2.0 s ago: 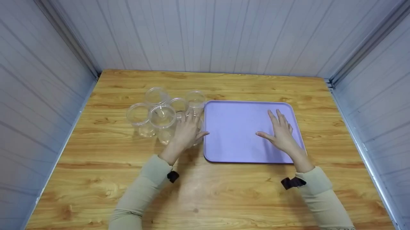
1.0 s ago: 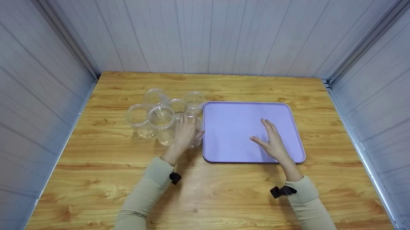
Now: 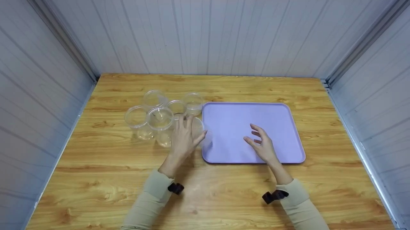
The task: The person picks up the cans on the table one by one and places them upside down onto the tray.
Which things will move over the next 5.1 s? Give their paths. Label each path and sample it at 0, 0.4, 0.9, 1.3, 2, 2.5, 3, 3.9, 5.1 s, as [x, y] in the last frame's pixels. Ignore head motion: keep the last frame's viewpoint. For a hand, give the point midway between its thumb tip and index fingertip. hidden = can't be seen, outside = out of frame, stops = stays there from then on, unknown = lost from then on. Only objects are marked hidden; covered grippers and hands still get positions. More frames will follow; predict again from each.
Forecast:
medium clear plastic jar: [196, 133] [205, 134] [213, 135] [219, 138] [223, 140] [225, 140] [235, 137] [261, 121] [281, 111]
left hand: [197, 122] [197, 121] [200, 123] [204, 126] [207, 129] [206, 129] [197, 127] [171, 111] [168, 110]
right hand: [245, 130] [243, 130] [238, 131] [235, 131] [232, 134] [235, 133] [242, 130] [260, 116] [282, 102]

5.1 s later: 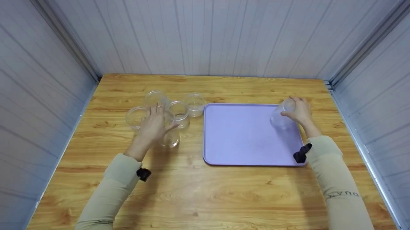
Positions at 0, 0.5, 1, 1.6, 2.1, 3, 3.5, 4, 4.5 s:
tall clear plastic jar: [166, 128] [166, 128] [166, 128] [166, 128] [168, 128] [180, 125] [186, 122] [195, 121] [201, 123]
left hand: [169, 111] [170, 111] [170, 112] [170, 113] [170, 113] [175, 108] [178, 104] [178, 106] [180, 111]
right hand: [284, 104] [282, 102] [281, 102] [280, 102] [280, 101] [272, 99] [264, 100] [260, 102] [255, 109]

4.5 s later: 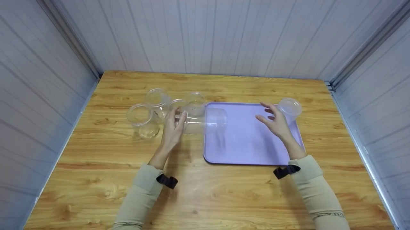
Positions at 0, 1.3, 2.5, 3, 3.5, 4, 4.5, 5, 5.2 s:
tall clear plastic jar: [202, 121] [224, 129] [228, 133] [231, 133] [239, 127] [248, 121] [252, 116] [253, 111] [253, 110]
left hand: [181, 109] [196, 119] [200, 123] [196, 122] [191, 118] [186, 113] [183, 108] [182, 105] [182, 105]
right hand: [257, 108] [244, 124] [245, 128] [250, 127] [255, 120] [259, 113] [259, 106] [258, 101] [258, 99]

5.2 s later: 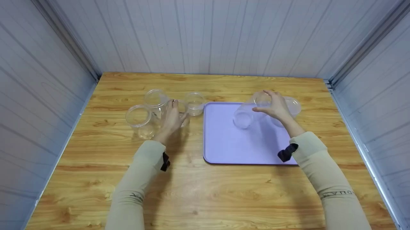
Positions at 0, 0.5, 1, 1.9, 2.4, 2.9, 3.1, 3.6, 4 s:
medium clear plastic jar: [179, 113] [179, 113] [179, 113] [179, 113] [179, 114] [181, 116] [183, 117] [188, 117] [195, 118]
left hand: [181, 105] [180, 105] [181, 104] [182, 105] [183, 106] [184, 108] [186, 108] [190, 107] [194, 107]
right hand: [257, 99] [258, 95] [253, 95] [251, 94] [250, 94] [251, 94] [251, 93] [250, 93] [246, 96]

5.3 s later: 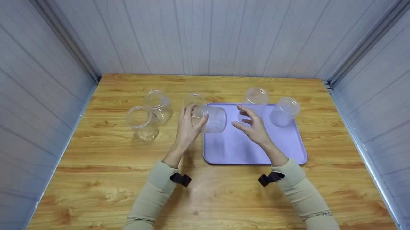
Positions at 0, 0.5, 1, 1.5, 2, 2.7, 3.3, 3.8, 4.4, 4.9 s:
medium clear plastic jar: [210, 119] [216, 120] [220, 124] [220, 125] [223, 121] [227, 116] [224, 115] [222, 113] stops
left hand: [200, 108] [202, 111] [205, 115] [205, 118] [203, 116] [188, 107] [189, 103] [192, 102] [193, 100] [195, 98]
right hand: [233, 113] [229, 115] [227, 119] [228, 120] [231, 116] [225, 110] [220, 108] [218, 106] stops

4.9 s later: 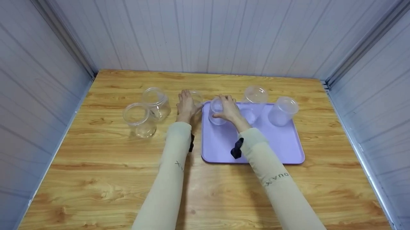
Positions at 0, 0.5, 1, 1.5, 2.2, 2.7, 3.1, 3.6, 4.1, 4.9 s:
short clear plastic jar: [193, 102] [193, 102] [193, 103] [192, 105] [189, 108] [190, 113] [195, 114] [203, 118] [211, 123] [218, 128]
left hand: [193, 96] [194, 95] [193, 95] [194, 98] [192, 104] [192, 107] [195, 111] [199, 110] [203, 115] [210, 122]
right hand: [214, 104] [213, 105] [211, 104] [210, 103] [216, 100] [217, 101] [221, 105] [225, 112] [226, 120] [226, 121]

